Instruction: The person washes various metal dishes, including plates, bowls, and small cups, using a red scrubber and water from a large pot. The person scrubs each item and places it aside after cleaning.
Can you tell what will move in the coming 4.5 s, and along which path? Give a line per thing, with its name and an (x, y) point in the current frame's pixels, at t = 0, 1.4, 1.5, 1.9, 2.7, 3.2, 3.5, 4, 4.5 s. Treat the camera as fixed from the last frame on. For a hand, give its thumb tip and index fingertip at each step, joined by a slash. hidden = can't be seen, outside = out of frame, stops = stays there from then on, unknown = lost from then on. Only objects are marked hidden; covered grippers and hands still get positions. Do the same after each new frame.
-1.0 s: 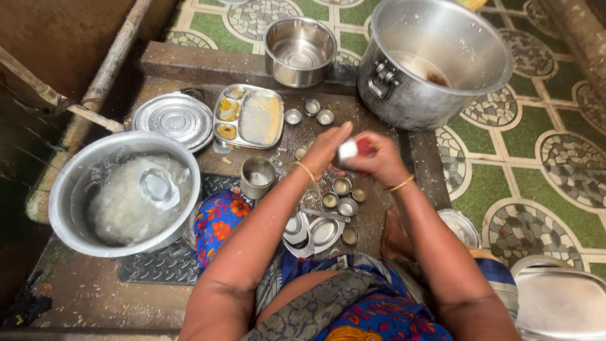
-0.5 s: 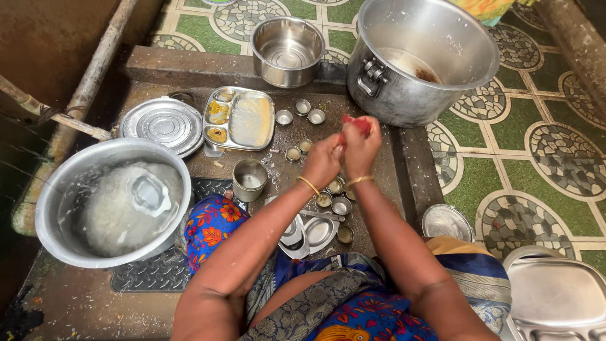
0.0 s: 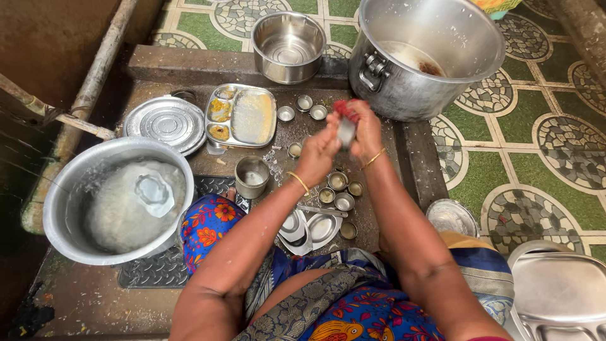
red scrubber: (345, 110) (338, 135) (344, 134) (322, 153) hidden hidden hidden (317, 151) (306, 152)
small steel bowl: (345, 132) (324, 140) (326, 143) (313, 136) (313, 181) (332, 225) stops
small steel bowl: (345, 202) (345, 202) (345, 202) (345, 202) (345, 202) (345, 202) (352, 189) (299, 128) (301, 140)
left hand: (338, 141)/(343, 135) (321, 122)/(331, 132) (316, 118)/(325, 135) (301, 117)/(313, 123) (317, 137)/(314, 133) (310, 141)/(298, 118) (295, 130)/(289, 115) (296, 125)/(294, 125) (303, 119)/(315, 122)
right hand: (351, 106)/(348, 106) (330, 136)/(328, 124) (338, 127)/(335, 125) (317, 153)/(321, 140) (324, 195)/(326, 187) (355, 207)/(357, 207) (353, 201)/(355, 204) (311, 153)/(309, 149) (309, 152)/(304, 138)

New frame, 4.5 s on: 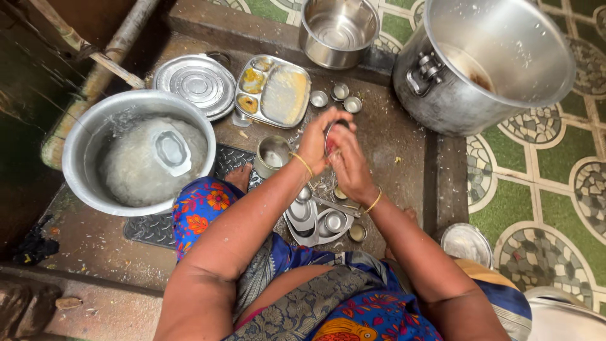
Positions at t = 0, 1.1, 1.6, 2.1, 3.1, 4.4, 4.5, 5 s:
red scrubber: (332, 145) (389, 137) (357, 116) (368, 115) (336, 200) (348, 168) (344, 163) (380, 137)
small steel bowl: (336, 134) (357, 128) (354, 139) (347, 132) (336, 214) stops
small steel cup: (375, 185) (375, 185) (375, 185) (375, 185) (375, 185) (337, 148) (329, 143) (338, 142)
left hand: (334, 106)/(346, 113) (335, 118)/(342, 122) (348, 147)/(349, 144) (336, 136)/(344, 129) (345, 154)/(350, 139) (332, 131)/(327, 124) (325, 129)/(327, 132) (329, 116)/(347, 122)
right hand: (336, 145)/(334, 129) (381, 133)/(383, 123) (361, 105)/(358, 109) (369, 109)/(367, 106) (330, 198)/(329, 194) (351, 155)/(349, 152) (344, 152)/(342, 148) (406, 124)/(397, 117)

